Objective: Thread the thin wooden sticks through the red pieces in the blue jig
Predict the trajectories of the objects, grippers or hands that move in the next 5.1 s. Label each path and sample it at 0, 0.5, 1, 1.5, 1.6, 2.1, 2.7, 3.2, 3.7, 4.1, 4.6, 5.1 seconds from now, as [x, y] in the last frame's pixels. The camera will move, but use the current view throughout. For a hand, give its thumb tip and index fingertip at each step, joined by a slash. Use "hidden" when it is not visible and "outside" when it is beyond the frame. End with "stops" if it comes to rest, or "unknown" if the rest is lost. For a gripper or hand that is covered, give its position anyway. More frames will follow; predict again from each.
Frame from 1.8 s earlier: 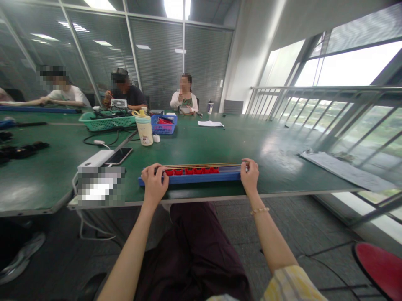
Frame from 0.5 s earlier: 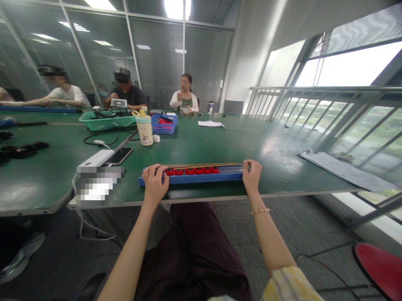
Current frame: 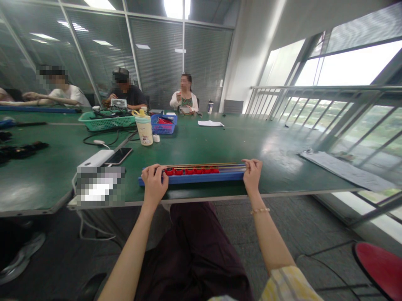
thin wooden stick: [206, 166] [207, 166] [208, 166] [211, 178] [215, 195] [221, 178] [219, 157] [215, 160] [213, 160] [209, 162] stops
left hand: [164, 174]/[166, 169] [167, 174]/[168, 167] [170, 174]/[172, 169] [172, 175]/[173, 168] [173, 176]/[174, 169] [170, 175]/[172, 170] [169, 175]/[171, 169] [169, 175]/[171, 169] [169, 175]/[171, 169] [168, 174]/[170, 168] [165, 174]/[166, 167] [162, 173]/[163, 167]
right hand: [248, 164]/[242, 161] [243, 163]/[241, 161] [245, 163]/[240, 163] [248, 164]/[244, 168] [248, 163]/[244, 168] [251, 164]/[247, 168] [246, 157]/[246, 158] [238, 161]/[238, 162] [238, 163]/[234, 163] [238, 164]/[233, 163] [240, 164]/[234, 166] [246, 160]/[238, 159]

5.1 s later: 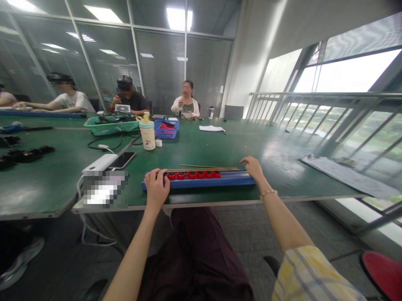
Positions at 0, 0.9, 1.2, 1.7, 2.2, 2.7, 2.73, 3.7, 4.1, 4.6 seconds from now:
thin wooden stick: [200, 169] [201, 169] [202, 169] [204, 169] [207, 169] [209, 170] [210, 170] [220, 169] [226, 162] [223, 167]
right hand: [248, 165]/[240, 164] [240, 168]/[240, 172] [238, 168]/[239, 173] [242, 168]/[242, 174] [244, 167]/[244, 170] [245, 167]/[243, 170] [245, 167]/[244, 170] [264, 170]/[260, 170] stops

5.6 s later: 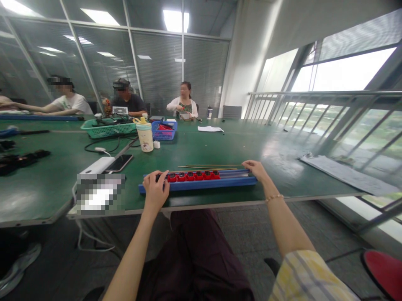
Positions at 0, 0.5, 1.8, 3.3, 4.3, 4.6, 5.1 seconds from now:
right hand: [242, 163]/[243, 165] [246, 169]/[238, 171] [259, 171]/[253, 167] [233, 171]/[232, 169] [238, 170]/[235, 170] [242, 170]/[238, 171] [247, 170]/[242, 169]

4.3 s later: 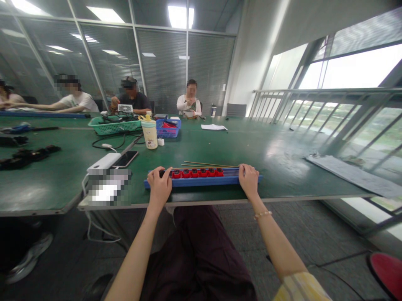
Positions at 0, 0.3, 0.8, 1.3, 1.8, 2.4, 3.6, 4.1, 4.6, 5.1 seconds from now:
right hand: [242, 168]/[239, 167] [246, 168]/[241, 169] [251, 167]/[246, 166] [255, 166]/[252, 165] [263, 167]/[261, 164] [258, 167]/[253, 167] [256, 167]/[251, 168] [238, 164]/[238, 167] [235, 169]/[235, 169] [235, 170]/[236, 168]

